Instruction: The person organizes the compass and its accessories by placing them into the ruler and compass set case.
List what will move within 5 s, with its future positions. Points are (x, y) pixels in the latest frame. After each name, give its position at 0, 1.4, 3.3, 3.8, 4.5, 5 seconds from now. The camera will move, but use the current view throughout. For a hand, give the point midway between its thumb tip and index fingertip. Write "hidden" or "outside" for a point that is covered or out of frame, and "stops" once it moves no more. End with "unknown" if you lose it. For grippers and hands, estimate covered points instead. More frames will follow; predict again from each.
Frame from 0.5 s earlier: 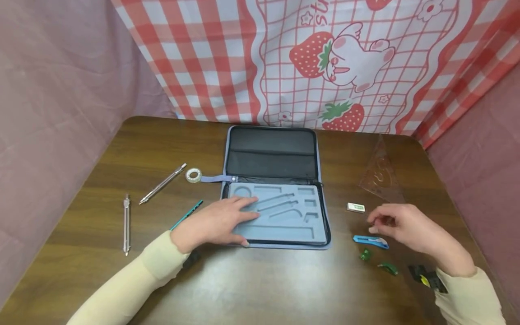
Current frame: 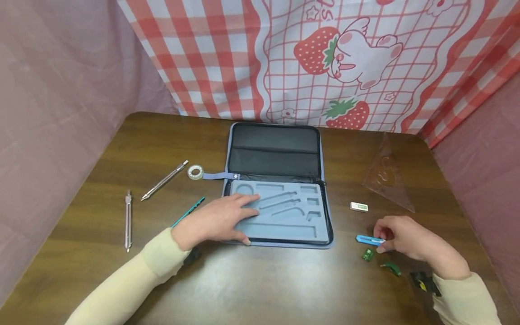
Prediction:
blue utility knife: (371, 240) (287, 213) (291, 205) stops
left hand: (259, 227) (270, 218) (280, 209) outside (290, 292) (257, 221)
right hand: (381, 244) (297, 213) (311, 207) (311, 206) (311, 208) (365, 220)

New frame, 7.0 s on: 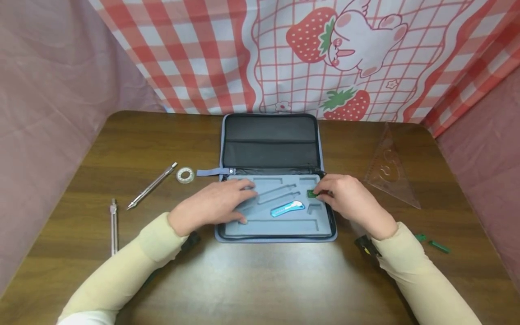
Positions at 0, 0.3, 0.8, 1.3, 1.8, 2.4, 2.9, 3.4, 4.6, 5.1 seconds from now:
green angled compass attachment: (397, 269) (397, 269) (397, 269) (397, 269) (397, 269) (385, 246) (324, 206) (313, 208) stops
right hand: (320, 197) (320, 197) (321, 198) (357, 184) (393, 245) (383, 248) (327, 209) (319, 210) (326, 208) (327, 211)

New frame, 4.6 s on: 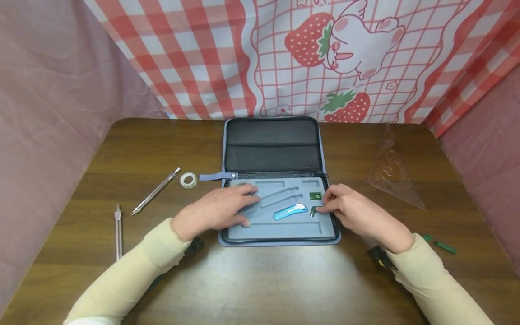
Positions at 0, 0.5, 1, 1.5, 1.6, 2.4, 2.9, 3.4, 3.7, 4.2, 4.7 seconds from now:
white eraser: hidden hidden hidden hidden hidden (363, 206) (359, 206) (341, 188) (322, 184) (314, 185) (314, 186)
right hand: (328, 209) (329, 213) (330, 214) (332, 219) (332, 221) (368, 204) (363, 209) (345, 191) (328, 187) stops

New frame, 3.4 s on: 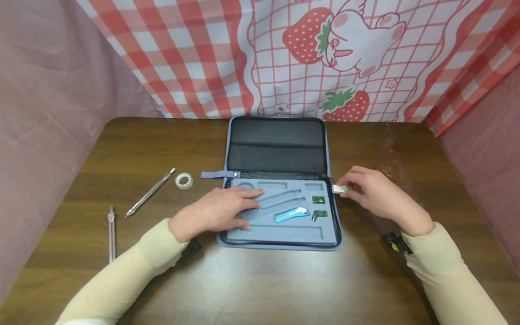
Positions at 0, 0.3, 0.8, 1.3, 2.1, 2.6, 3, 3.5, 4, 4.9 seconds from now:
white eraser: (340, 189) (320, 185) (312, 186) stops
short green compass accessory: (426, 240) (426, 240) (426, 240) (426, 240) (426, 240) (426, 240) (426, 240) (423, 240) (416, 235) (281, 177)
right hand: (344, 192) (326, 188) (321, 189) (323, 189) (325, 187) (350, 167) (404, 194) (426, 245) (419, 236) (289, 177)

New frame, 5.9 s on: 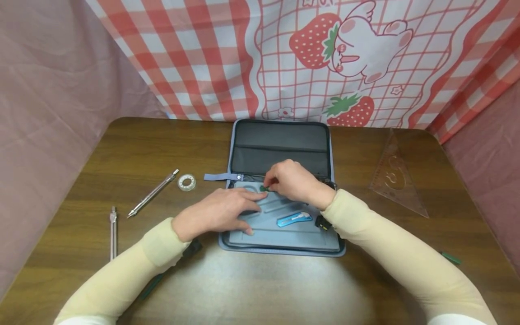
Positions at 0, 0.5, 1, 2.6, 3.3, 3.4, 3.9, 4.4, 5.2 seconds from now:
green rectangular lead case: (451, 258) hidden hidden (443, 256) (374, 226) (371, 225) (322, 204) (301, 191) (288, 189)
right hand: (271, 187) (272, 189) (280, 188) (444, 255) unknown

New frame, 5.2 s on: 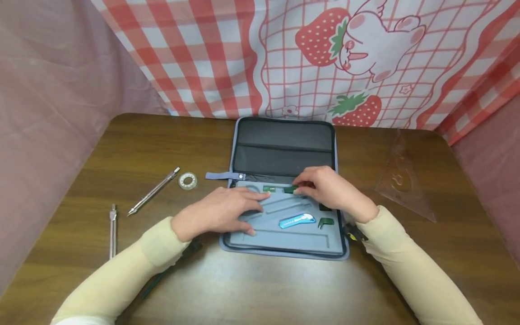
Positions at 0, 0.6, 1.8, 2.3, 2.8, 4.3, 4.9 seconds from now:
left hand: (265, 222) (265, 222) (264, 222) (265, 223) (264, 224) (183, 227) (171, 238)
right hand: (299, 190) (299, 191) (301, 194) (291, 196) (292, 197) (317, 212) (318, 211)

